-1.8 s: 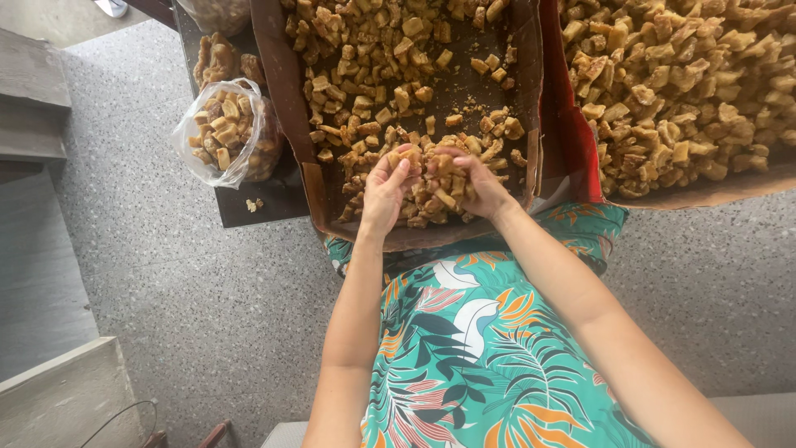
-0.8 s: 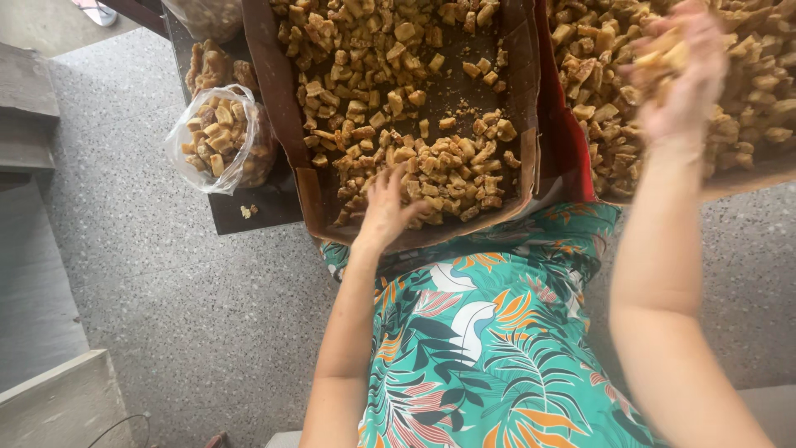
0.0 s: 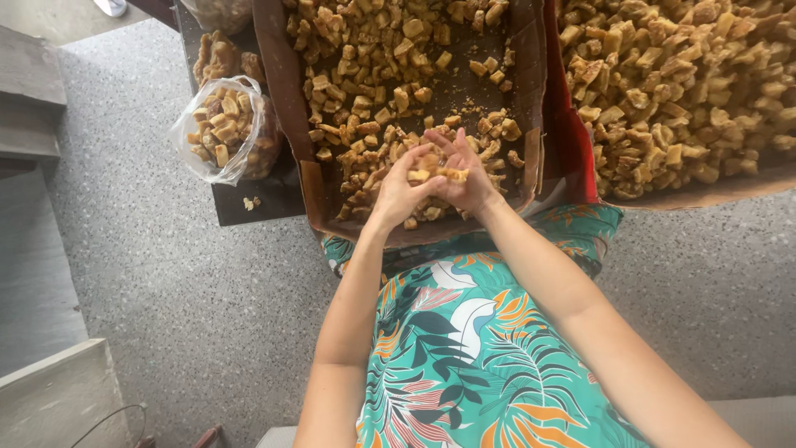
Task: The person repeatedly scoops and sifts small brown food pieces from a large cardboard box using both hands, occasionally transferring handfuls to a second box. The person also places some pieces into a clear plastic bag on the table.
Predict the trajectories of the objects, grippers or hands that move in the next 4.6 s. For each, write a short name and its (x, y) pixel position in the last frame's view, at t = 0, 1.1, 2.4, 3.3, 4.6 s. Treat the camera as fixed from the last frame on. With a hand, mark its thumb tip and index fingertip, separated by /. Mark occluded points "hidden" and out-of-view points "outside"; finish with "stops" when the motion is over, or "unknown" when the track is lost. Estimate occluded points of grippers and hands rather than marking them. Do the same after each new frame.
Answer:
handful of brown food pieces: (435, 169) (434, 182) (449, 162) (469, 148) (449, 165)
left hand: (436, 182)/(423, 150) (424, 178)/(427, 184) (409, 166)/(409, 140) (426, 189)/(419, 158) (415, 164)/(432, 128)
right hand: (465, 132)/(429, 134) (441, 159)/(426, 163) (492, 125)/(451, 125) (498, 125)/(474, 123) (473, 132)/(445, 131)

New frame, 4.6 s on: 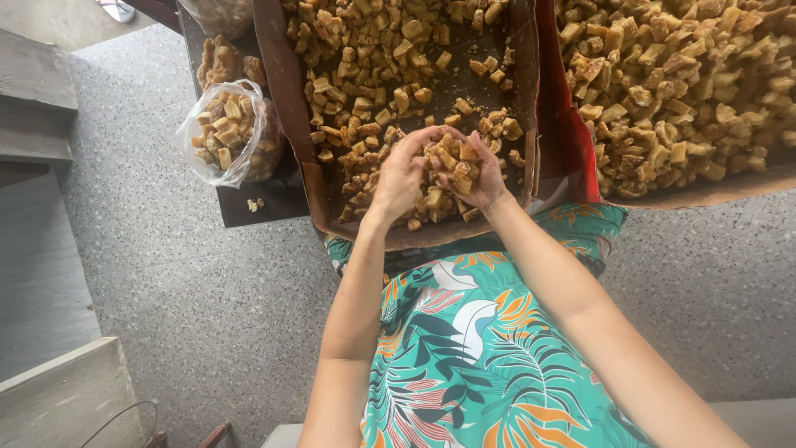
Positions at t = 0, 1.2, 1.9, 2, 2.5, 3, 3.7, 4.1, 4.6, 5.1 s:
handful of brown food pieces: hidden hidden (448, 155) (459, 159) (464, 159) (453, 160) (441, 170) (438, 174) (443, 165) (447, 168)
left hand: (418, 163)/(435, 126) (428, 183)/(428, 160) (428, 145)/(439, 136) (434, 148)/(441, 136) (421, 141)/(430, 120) (442, 158)/(436, 136) (420, 155)/(424, 139) (425, 157)/(424, 145) (414, 146)/(418, 134) (423, 169)/(420, 146)
right hand: (477, 130)/(448, 129) (506, 91)/(498, 88) (477, 125)/(440, 129) (477, 125)/(444, 127) (471, 133)/(442, 125) (466, 134)/(437, 136) (446, 153)/(425, 147) (438, 159)/(431, 151) (449, 154)/(446, 148) (467, 135)/(438, 147)

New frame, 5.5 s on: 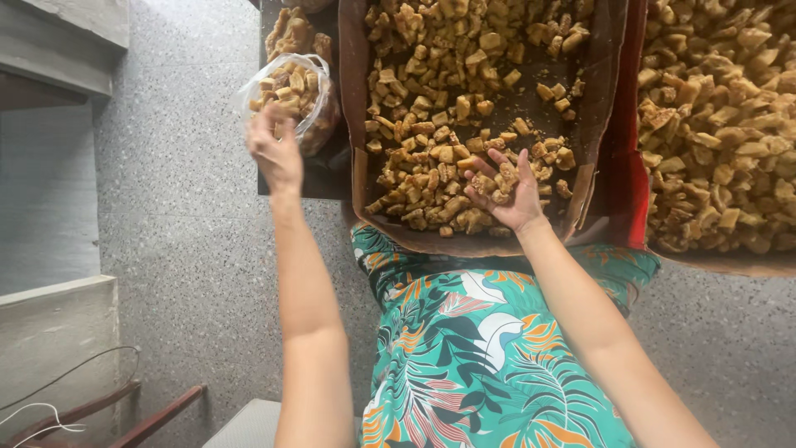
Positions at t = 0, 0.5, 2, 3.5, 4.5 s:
left hand: (293, 118)/(288, 110) (254, 126)/(242, 109) (499, 154)/(495, 136) (479, 167)/(477, 149) (467, 175)/(489, 140)
right hand: (528, 150)/(493, 152) (528, 151)/(496, 153) (533, 151)/(498, 142) (489, 169)/(478, 157) (507, 160)/(471, 161)

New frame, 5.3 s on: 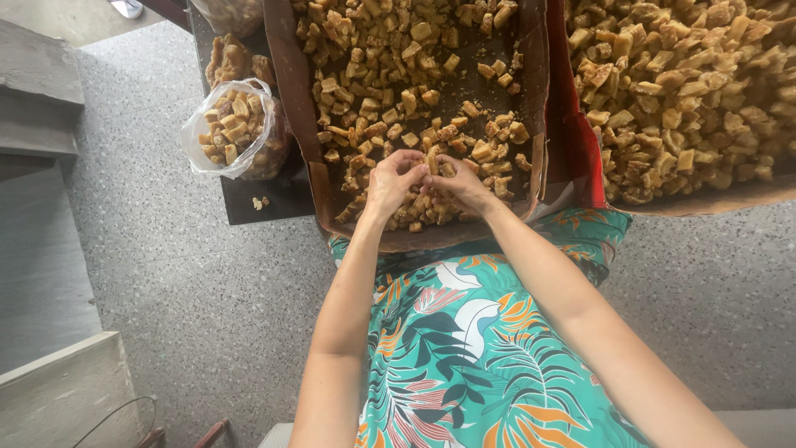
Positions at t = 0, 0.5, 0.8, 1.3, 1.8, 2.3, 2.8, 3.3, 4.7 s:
handful of brown food pieces: hidden hidden (418, 161) (418, 164) (426, 167) (431, 180) (430, 167) (461, 165) (464, 162)
left hand: (423, 167)/(418, 155) (422, 171)/(421, 155) (413, 162)/(414, 147) (411, 162)/(412, 148) (431, 172)/(421, 157) (432, 177)/(426, 165) (413, 166)/(417, 155) (438, 172)/(433, 151) (441, 171)/(443, 147)
right hand: (429, 178)/(425, 163) (428, 182)/(426, 164) (447, 155)/(432, 153) (622, 49)/(664, 10) (430, 176)/(428, 163) (431, 185)/(426, 175) (438, 176)/(427, 162) (482, 136)/(466, 145) (493, 129)/(456, 128)

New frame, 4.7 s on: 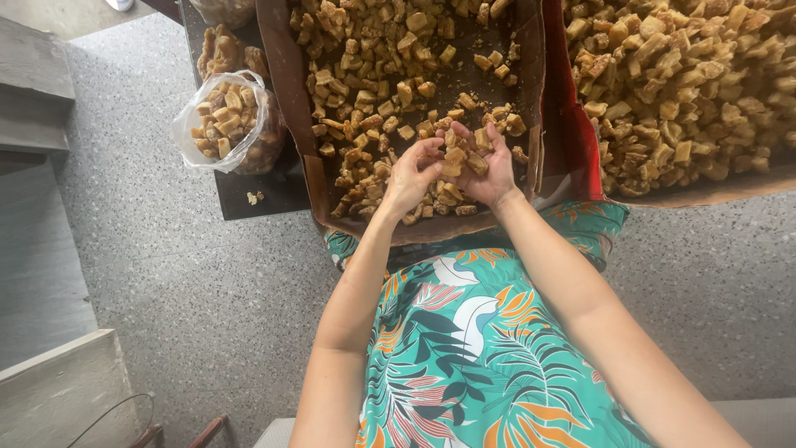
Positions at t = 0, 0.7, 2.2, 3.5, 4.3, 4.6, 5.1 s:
left hand: (440, 166)/(442, 141) (394, 187)/(374, 156) (432, 149)/(446, 125) (389, 175)/(383, 154) (411, 177)/(405, 166) (371, 157)/(384, 152) (445, 167)/(438, 144)
right hand: (493, 122)/(455, 122) (486, 128)/(462, 125) (494, 121)/(456, 123) (486, 118)/(496, 75) (466, 122)/(441, 122) (477, 128)/(461, 114) (488, 126)/(452, 123)

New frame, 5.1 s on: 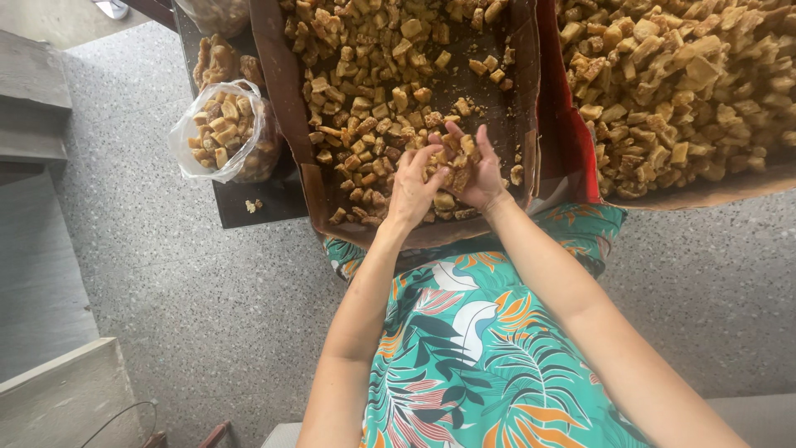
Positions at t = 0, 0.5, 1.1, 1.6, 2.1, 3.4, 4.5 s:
handful of brown food pieces: (454, 162) (450, 163) (444, 167) (436, 174) (441, 172) (452, 169) (462, 154)
left hand: (443, 169)/(436, 146) (408, 149)/(419, 144) (422, 161)/(424, 156) (427, 160)/(423, 154) (422, 156)/(425, 150) (431, 160)/(441, 122) (392, 187)/(396, 163)
right hand: (485, 127)/(449, 125) (489, 125)/(444, 129) (452, 149)/(438, 139) (439, 161)/(430, 158) (445, 155)/(434, 154) (478, 130)/(439, 137) (497, 122)/(463, 122)

